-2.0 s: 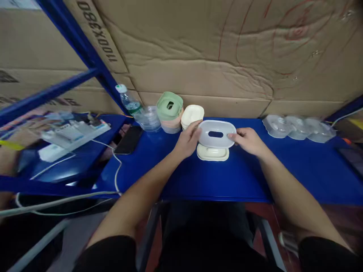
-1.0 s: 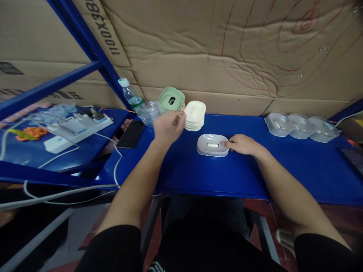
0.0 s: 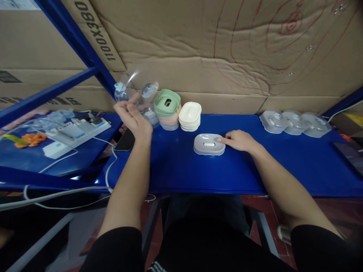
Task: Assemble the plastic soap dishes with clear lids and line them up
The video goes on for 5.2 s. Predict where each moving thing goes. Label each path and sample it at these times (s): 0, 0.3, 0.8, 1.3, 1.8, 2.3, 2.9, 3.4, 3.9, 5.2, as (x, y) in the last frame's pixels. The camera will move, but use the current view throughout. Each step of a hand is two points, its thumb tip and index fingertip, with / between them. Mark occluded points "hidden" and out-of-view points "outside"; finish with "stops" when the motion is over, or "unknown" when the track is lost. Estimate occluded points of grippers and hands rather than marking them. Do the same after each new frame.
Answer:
lavender slotted soap tray: (209, 144) (209, 144) (209, 144) (209, 144) (219, 135) (254, 121) stops
clear plastic lid: (142, 91) (208, 121) (211, 138) (210, 143) (219, 134) (254, 119) stops
cream soap dish base: (190, 112) (190, 112) (190, 112) (190, 112) (190, 112) (190, 112) (190, 113) (192, 114) (211, 152) (209, 151)
green slotted soap tray: (167, 102) (167, 102) (167, 102) (167, 102) (167, 102) (167, 102) (167, 102) (167, 102) (167, 102) (168, 87)
left hand: (128, 103)/(141, 102) (190, 122)/(190, 126) (201, 131)/(200, 126) (202, 136)/(200, 138) (203, 135)/(198, 136) (204, 142)/(198, 135) (194, 131)/(192, 119) (193, 128)/(192, 122) (207, 151)/(201, 151) (166, 108)/(160, 108)
right hand: (216, 139)/(228, 145) (223, 127)/(222, 124) (219, 128)/(227, 140) (217, 133)/(225, 143) (222, 142)/(219, 131) (240, 126)/(242, 119) (234, 125)/(234, 122) (227, 128)/(226, 125) (218, 138)/(219, 133) (216, 142)/(215, 135)

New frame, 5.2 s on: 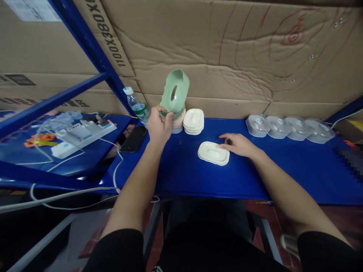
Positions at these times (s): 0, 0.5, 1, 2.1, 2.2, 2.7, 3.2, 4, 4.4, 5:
green slotted soap tray: (175, 92) (219, 137) (215, 150) (211, 146) stops
clear plastic lid: hidden hidden hidden hidden hidden (155, 120) (177, 128) (212, 141) stops
left hand: (172, 112)/(166, 112) (198, 123)/(207, 138) (206, 141)/(201, 148) (171, 116)/(171, 112) (163, 115)/(161, 110) (159, 118)/(156, 117) unknown
right hand: (219, 145)/(218, 139) (228, 133)/(236, 141) (223, 152)/(237, 161) (220, 141)/(220, 140) (221, 141)/(220, 140) (220, 142)/(220, 140) (219, 141)/(221, 138) (221, 135)/(229, 148) (219, 137)/(228, 148) (222, 134)/(229, 145)

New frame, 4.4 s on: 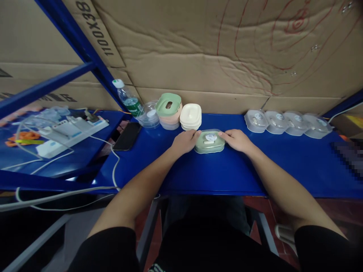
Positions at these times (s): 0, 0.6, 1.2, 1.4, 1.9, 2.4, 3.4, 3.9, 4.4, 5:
green slotted soap tray: (209, 142) (211, 142) (214, 141) (214, 142) (218, 139) (237, 122) (241, 121) stops
clear plastic lid: (209, 140) (211, 140) (214, 138) (214, 139) (218, 138) (237, 120) (241, 119) stops
cream soap dish base: (191, 114) (191, 114) (191, 114) (191, 114) (191, 114) (191, 115) (217, 146) stops
green slotted soap tray: (168, 104) (168, 104) (168, 104) (168, 104) (168, 104) (168, 104) (168, 104) (168, 104) (168, 105) (176, 90)
left hand: (200, 131)/(198, 139) (204, 133)/(199, 143) (205, 135)/(205, 137) (206, 137)/(205, 139) (206, 136)/(201, 143) (196, 130)/(191, 118) (208, 149)/(204, 149) (195, 131)/(192, 122) (171, 114)/(166, 112) (171, 108)/(168, 113)
right hand: (217, 133)/(227, 144) (220, 130)/(228, 141) (223, 128)/(225, 135) (223, 128)/(225, 135) (215, 143)/(211, 138) (230, 134)/(224, 125) (222, 136)/(221, 132) (219, 141)/(217, 138) (219, 142)/(217, 138) (220, 136)/(219, 128)

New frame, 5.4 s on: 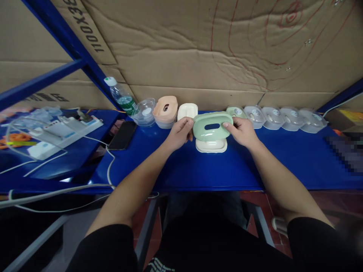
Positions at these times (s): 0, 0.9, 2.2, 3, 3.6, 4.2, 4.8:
green slotted soap tray: (213, 126) (212, 140) (210, 141) (210, 141) (210, 142) (211, 143) (212, 139)
left hand: (196, 120)/(195, 126) (202, 139)/(202, 137) unknown
right hand: (222, 123)/(229, 130) (216, 138)/(230, 148) (220, 125)/(225, 131) (218, 132)/(227, 141) (217, 132)/(227, 136) (214, 136)/(213, 127) (217, 142)/(215, 129)

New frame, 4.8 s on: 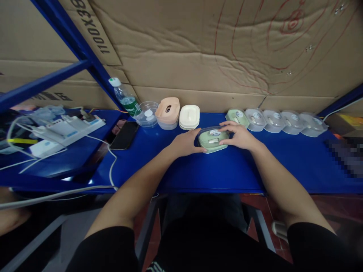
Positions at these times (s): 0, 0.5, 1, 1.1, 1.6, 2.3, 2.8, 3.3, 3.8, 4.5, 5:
green slotted soap tray: (213, 141) (217, 141) (213, 140) (214, 140) (213, 140) (213, 137) (213, 136) (213, 133) (217, 123) (220, 121) (220, 121)
clear plastic lid: (213, 137) (217, 139) (213, 138) (214, 138) (213, 137) (213, 135) (213, 134) (213, 132) (217, 121) (220, 119) (220, 119)
cream soap dish base: (189, 116) (189, 116) (189, 116) (189, 116) (189, 116) (189, 116) (189, 116) (189, 116) (189, 116) (189, 111) (208, 146)
left hand: (207, 151)/(202, 129) (207, 150)/(206, 131) (204, 149)/(202, 133) (204, 149)/(202, 133) (203, 148)/(204, 133) (204, 146)/(203, 132) (202, 144)/(203, 131) (204, 139)/(202, 128) (174, 115)/(171, 110) (187, 128)/(188, 125) (192, 144)/(196, 150)
right hand: (218, 144)/(217, 131) (224, 147)/(219, 130) (222, 147)/(215, 131) (221, 147)/(215, 131) (219, 147)/(213, 131) (218, 146)/(214, 125) (219, 142)/(217, 122) (215, 139)/(209, 132) (220, 134)/(215, 125) (215, 136)/(215, 123) (224, 129)/(222, 124)

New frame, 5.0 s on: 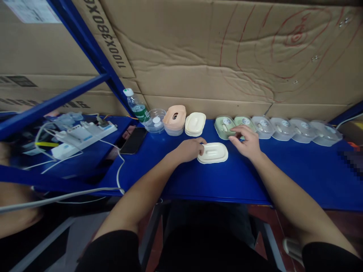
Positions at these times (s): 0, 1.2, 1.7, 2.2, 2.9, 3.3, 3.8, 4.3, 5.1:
pink slotted soap tray: (175, 116) (206, 125) (213, 142) (211, 151) stops
clear plastic lid: (155, 119) (155, 119) (155, 119) (155, 119) (155, 119) (156, 121) (149, 97) (213, 136) (211, 151)
left hand: (197, 151)/(201, 156) (192, 120)/(187, 126) (202, 132)/(203, 139) (203, 145)/(201, 149) (177, 121)/(178, 120) (159, 129)/(158, 129) (149, 105)/(146, 106) (199, 128)/(201, 128) (203, 144)/(199, 151)
right hand: (229, 137)/(227, 131) (223, 139)/(225, 120) (221, 136)/(229, 145) (217, 146)/(230, 154) (215, 148)/(230, 156) (216, 149)/(229, 156) (217, 146)/(230, 153) (225, 134)/(231, 144) (220, 149)/(229, 156)

